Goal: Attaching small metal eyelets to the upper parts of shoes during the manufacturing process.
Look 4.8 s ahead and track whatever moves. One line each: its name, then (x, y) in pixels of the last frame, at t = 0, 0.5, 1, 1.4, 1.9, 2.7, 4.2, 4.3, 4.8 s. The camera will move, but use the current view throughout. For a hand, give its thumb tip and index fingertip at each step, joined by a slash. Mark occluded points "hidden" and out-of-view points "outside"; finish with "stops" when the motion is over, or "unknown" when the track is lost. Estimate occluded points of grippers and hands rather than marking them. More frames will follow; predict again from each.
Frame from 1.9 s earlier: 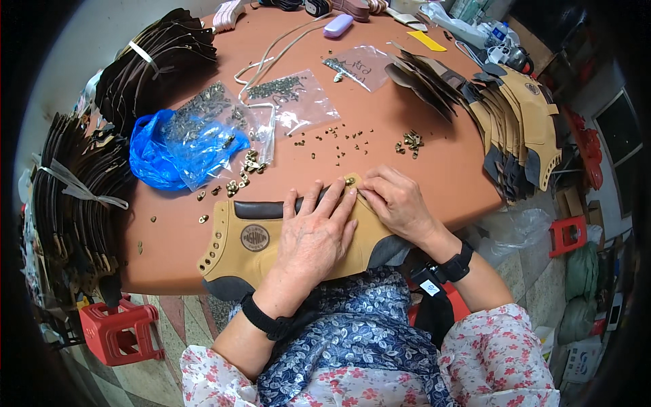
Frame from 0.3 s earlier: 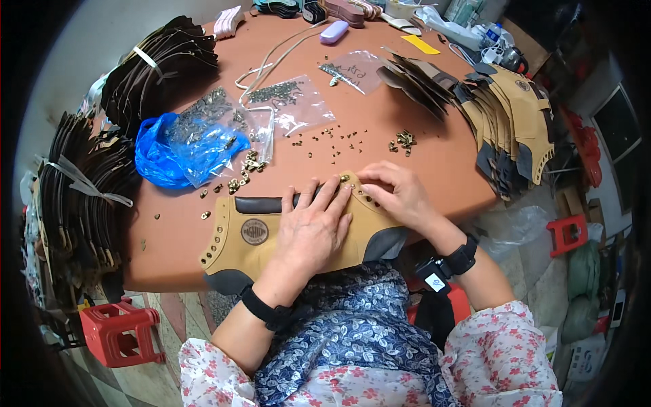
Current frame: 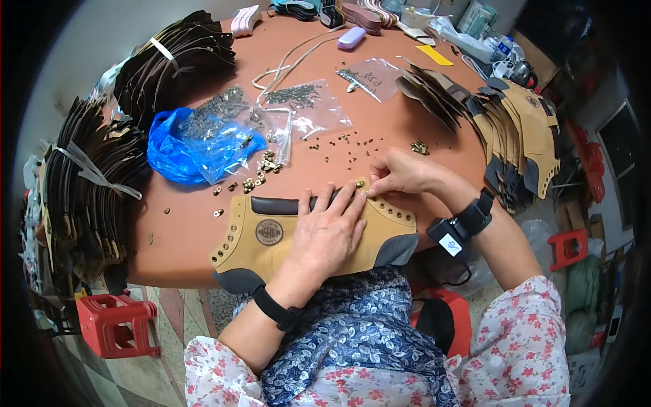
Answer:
small brass lace hook eyelet: (369, 193) (385, 194) (377, 197) (366, 193) stops
right hand: (370, 194)/(380, 187) (383, 199)/(392, 183) (376, 198)/(385, 182) (371, 216)/(373, 186) (370, 218)/(374, 203) (375, 216)/(370, 192) (366, 177)/(367, 170) (369, 179)/(369, 173) (369, 183)/(369, 175)

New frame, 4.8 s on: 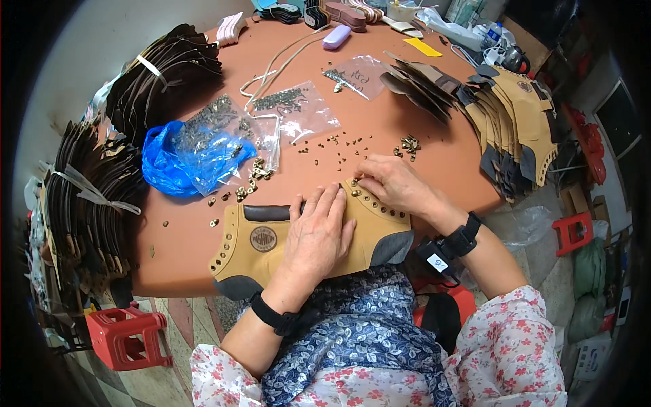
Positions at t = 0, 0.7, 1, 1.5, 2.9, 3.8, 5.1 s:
tan leather shoe upper: (309, 240) (309, 240) (309, 240) (309, 240) (309, 240) (320, 235) (291, 250)
left hand: (348, 222)/(340, 192) (349, 223)/(340, 191) (348, 224)/(340, 190) (348, 223)/(340, 191) (351, 222)/(342, 190) (289, 254)/(273, 223) (280, 254)/(266, 225)
right hand: (360, 183)/(360, 174) (351, 195)/(365, 187) (352, 196)/(364, 189) (353, 194)/(362, 186) (367, 212)/(360, 193) (366, 206)/(361, 178) (212, 359)/(164, 355)

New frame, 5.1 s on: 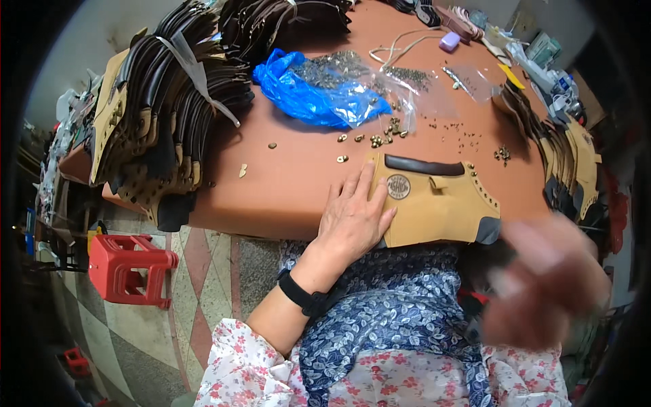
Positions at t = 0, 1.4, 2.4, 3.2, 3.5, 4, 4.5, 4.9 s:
small brass lace hook eyelet: (343, 159) (343, 157) (336, 160) (333, 164) (332, 164) (350, 158) (366, 159) (369, 158)
left hand: (389, 210)/(385, 179) (337, 160)/(339, 149) (326, 161)/(338, 154) (323, 164)/(327, 159) (322, 164)/(325, 158) (340, 160)/(340, 154) (355, 160)/(356, 156) (356, 160)/(356, 156)
right hand: (468, 265)/(470, 249) (385, 183)/(378, 164) stops

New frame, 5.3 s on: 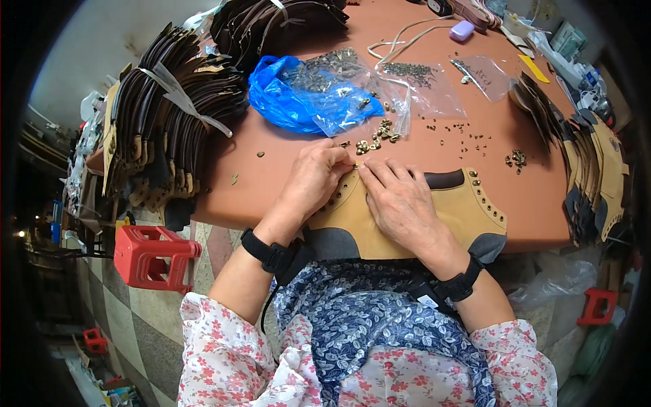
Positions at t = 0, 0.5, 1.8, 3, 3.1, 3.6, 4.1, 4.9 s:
left hand: (347, 165)/(346, 161) (356, 197)/(354, 167) (356, 202)/(350, 170) (367, 201)/(361, 167) (368, 200)/(362, 165) (365, 201)/(362, 169) (360, 196)/(359, 169) (358, 195)/(359, 172)
right hand: (375, 190)/(366, 166) (374, 194)/(368, 166) (460, 136)/(459, 133) (370, 168)/(371, 164) (368, 167)/(370, 162) stops

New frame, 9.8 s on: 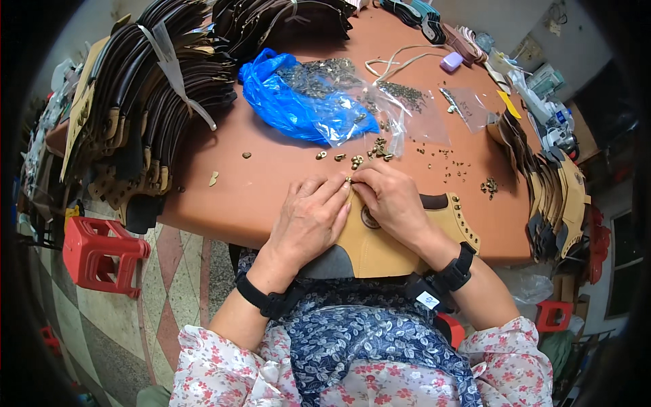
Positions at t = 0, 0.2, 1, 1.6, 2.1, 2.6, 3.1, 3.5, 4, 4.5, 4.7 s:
left hand: (344, 206)/(347, 186) (345, 205)/(348, 186) (345, 205)/(348, 185) (345, 207)/(348, 186) (345, 206)/(348, 187) (345, 206)/(348, 186) (344, 205)/(348, 186) (344, 205)/(346, 186) (344, 205)/(346, 183) (341, 200)/(347, 179) (336, 194)/(340, 180)
right hand: (357, 184)/(358, 178) (357, 182)/(358, 181) (358, 181)/(360, 177) (357, 181)/(359, 177) (358, 180)/(361, 177) (357, 186)/(357, 183) (359, 198)/(354, 188) (361, 186)/(359, 176) (359, 185)/(358, 181) (360, 200)/(357, 185) (357, 201)/(356, 189)

